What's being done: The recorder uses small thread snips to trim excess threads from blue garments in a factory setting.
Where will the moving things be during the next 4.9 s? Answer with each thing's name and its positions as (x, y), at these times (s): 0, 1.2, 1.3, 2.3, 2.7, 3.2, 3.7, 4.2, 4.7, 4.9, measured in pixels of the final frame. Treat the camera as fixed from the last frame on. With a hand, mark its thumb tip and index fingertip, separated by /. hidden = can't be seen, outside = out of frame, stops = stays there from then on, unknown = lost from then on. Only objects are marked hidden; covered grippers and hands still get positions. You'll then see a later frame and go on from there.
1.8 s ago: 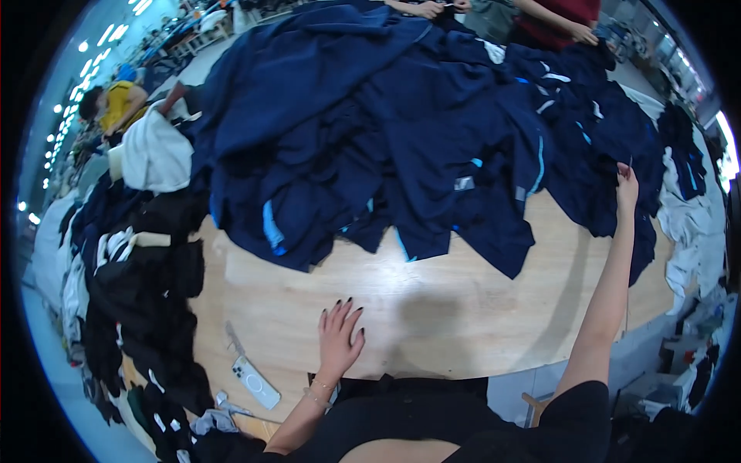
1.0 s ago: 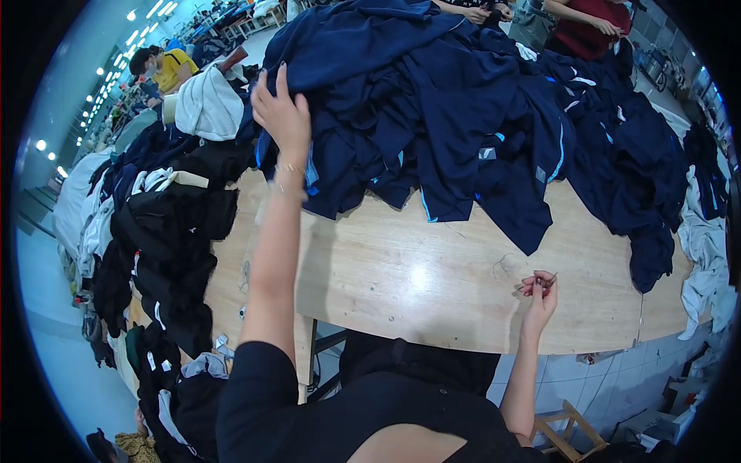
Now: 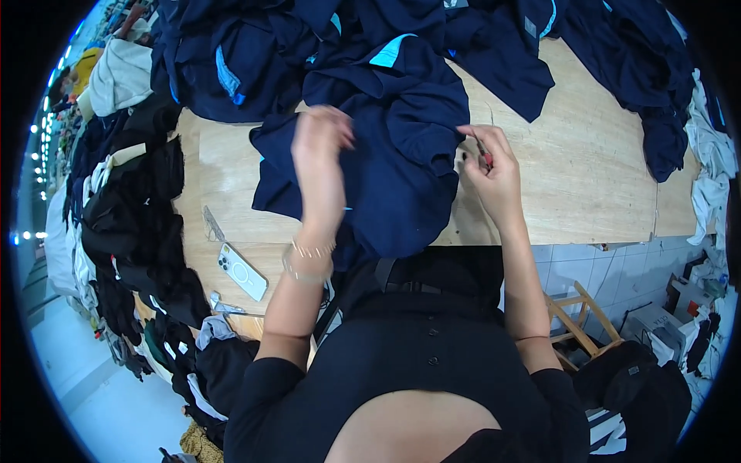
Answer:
red-handled thread snips: (484, 154) (529, 136) (584, 121) hidden (618, 86) (500, 131) (525, 129) (504, 126) (501, 128) (547, 116)
navy shorts with light blue trim: (376, 156) (405, 131) (402, 132) (455, 109) (552, 99) (484, 140) (467, 132) (468, 133) (472, 133) (474, 141)
left hand: (347, 130)/(359, 123) (379, 179)/(380, 162) (319, 137)/(319, 132) (331, 103)/(342, 81) (460, 211)/(482, 134) (421, 174)/(431, 157) (441, 128)/(442, 110) (452, 136)/(449, 117) (456, 141)/(453, 120) (438, 162)/(440, 141)
right hand: (467, 159)/(462, 132) (529, 144)/(521, 134) (567, 121)/(563, 119) unknown

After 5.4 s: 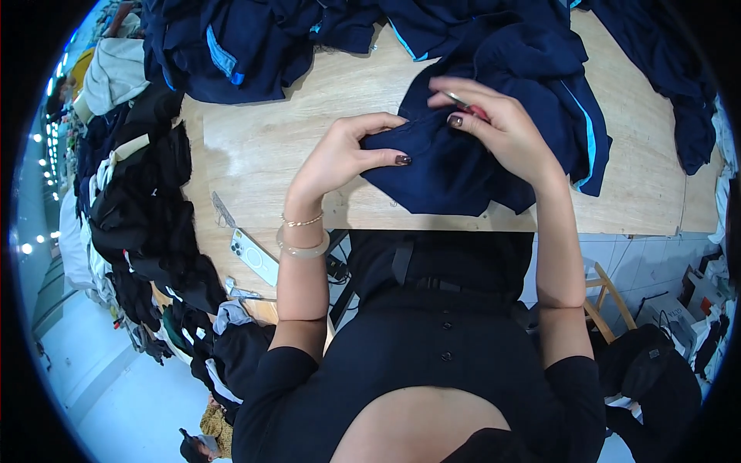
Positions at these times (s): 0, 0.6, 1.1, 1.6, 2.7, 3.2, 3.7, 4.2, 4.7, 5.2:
red-handled thread snips: (471, 109) hidden (541, 87) (514, 75) hidden (516, 73) (516, 68) (462, 106) (452, 142) (441, 144)
navy shorts with light blue trim: (492, 127) (439, 167) (411, 142) (411, 142) (411, 142) (411, 142) (411, 142) (402, 141) (391, 143) (391, 142)
left hand: (399, 160)/(403, 134) (192, 158)/(199, 140) (413, 139)/(403, 106) (417, 140)/(417, 114) (324, 95)/(314, 83) (381, 145)/(383, 139) (334, 102)/(331, 85) (393, 98)/(392, 99) (407, 101)/(407, 68) (408, 98)/(406, 68)
right hand: (460, 114)/(445, 102) (690, 115)/(676, 87) (521, 89)/(506, 78) (500, 75)/(491, 72) unknown

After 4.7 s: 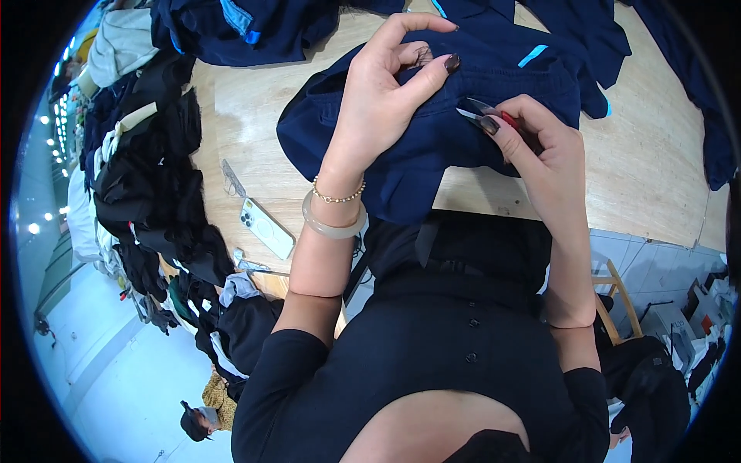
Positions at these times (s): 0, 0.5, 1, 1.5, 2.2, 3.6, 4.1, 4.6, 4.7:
red-handled thread snips: (496, 118) (484, 119) (488, 114) (503, 113) (489, 112) (484, 116) (489, 118) (502, 101) (490, 105)
navy shorts with light blue trim: (432, 111) (433, 110) (434, 106) (432, 108) (433, 106) (440, 105) stops
left hand: (448, 68)/(450, 32) (451, 64)/(451, 31) (443, 58)/(445, 26) (442, 56)/(443, 37) (441, 52)/(442, 37) (450, 59)/(456, 36) stops
right hand: (491, 125)/(491, 125) (475, 124)/(483, 128) (478, 121)/(485, 119) (491, 127)/(503, 104) (481, 124)/(495, 103) (490, 109)/(492, 117) (494, 110)/(494, 118) (507, 95)/(499, 99) (497, 100)/(495, 101)

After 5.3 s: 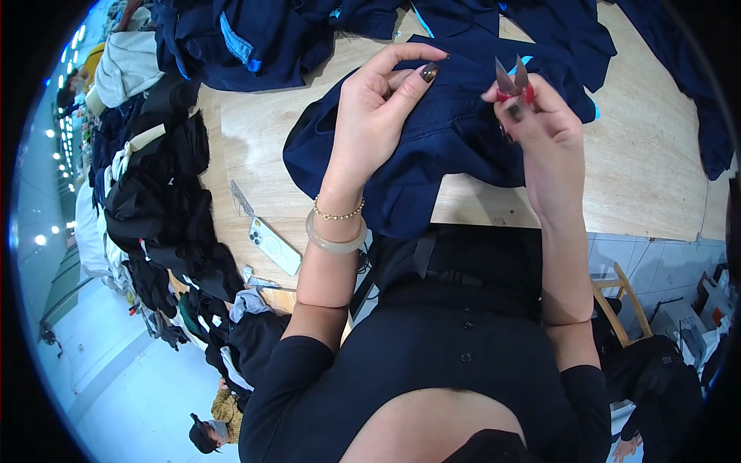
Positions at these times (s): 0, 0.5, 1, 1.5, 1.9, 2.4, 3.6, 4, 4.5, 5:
red-handled thread snips: (514, 90) (517, 79) (477, 122) (481, 132) (471, 137) (491, 132) (507, 127) (501, 112) (447, 92) (442, 95)
left hand: (432, 74)/(439, 59) (430, 73)/(440, 61) (429, 70)/(440, 58) (431, 76)/(435, 60) (437, 85)/(437, 68) (432, 78)/(437, 65) (412, 114)/(405, 107) (413, 103)/(408, 99) (407, 96)/(384, 85) (409, 93)/(387, 81)
right hand: (495, 107)/(483, 93) (492, 87)/(486, 87) (467, 137)/(481, 114) (490, 121)/(485, 122) (476, 126)/(477, 126) (488, 137)/(492, 116) (505, 130)/(498, 119) (496, 121)/(496, 105) (445, 96)/(455, 87) (444, 98)/(451, 88)

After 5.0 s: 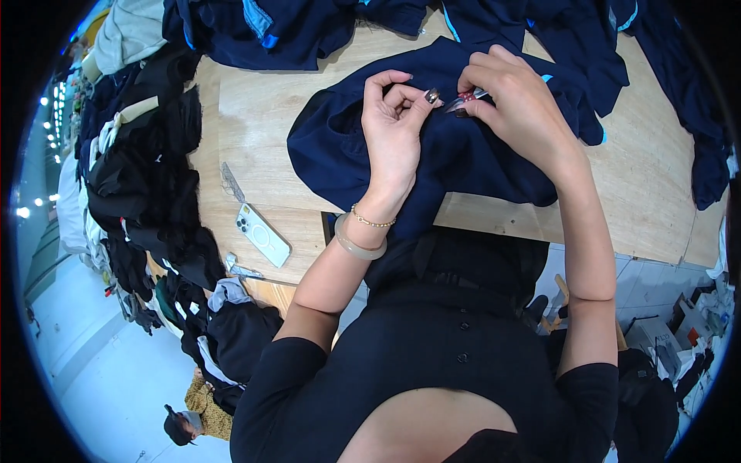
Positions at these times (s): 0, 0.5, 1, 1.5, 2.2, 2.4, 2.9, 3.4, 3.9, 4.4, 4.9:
red-handled thread snips: (465, 101) (545, 86) (636, 115) (565, 124) (554, 106) (553, 105) (547, 99) (473, 152) (466, 151) stops
navy shorts with light blue trim: (438, 127) (440, 131) (471, 130) (442, 137) stops
left hand: (431, 93)/(410, 78) (404, 139)/(394, 110) (362, 93)/(363, 84) (399, 113)/(386, 102) (412, 90)/(416, 90) (398, 89)/(397, 82) (454, 139)/(449, 112) (444, 154)/(439, 127) stops
right hand: (466, 104)/(476, 95) (534, 98)/(533, 84) (603, 112)/(607, 117) (555, 121)/(560, 108) (533, 93)/(517, 105) (533, 92)/(515, 105) (536, 89)/(522, 100) (473, 163)/(476, 170) (466, 162)/(468, 169) stops

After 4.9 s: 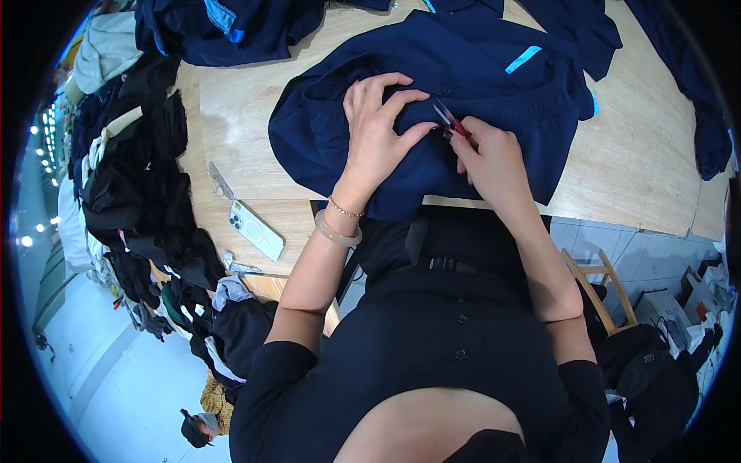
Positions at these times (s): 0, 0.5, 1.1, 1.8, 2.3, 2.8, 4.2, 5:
red-handled thread snips: (453, 124) (447, 120) (491, 83) (484, 70) (453, 100) (450, 97) (494, 95) (459, 112)
left hand: (428, 128)/(423, 100) (427, 127)/(423, 100) (431, 120)/(426, 96) (402, 83)/(403, 81) (404, 81)/(405, 77) (400, 81)/(403, 78) (421, 103)/(423, 84) (422, 104)/(426, 89)
right hand: (454, 135)/(458, 143) (451, 129)/(442, 136) (492, 86)/(475, 97) (488, 74)/(468, 75) (460, 107)/(454, 90) (457, 105)/(452, 88) (486, 108)/(492, 97) (451, 123)/(458, 121)

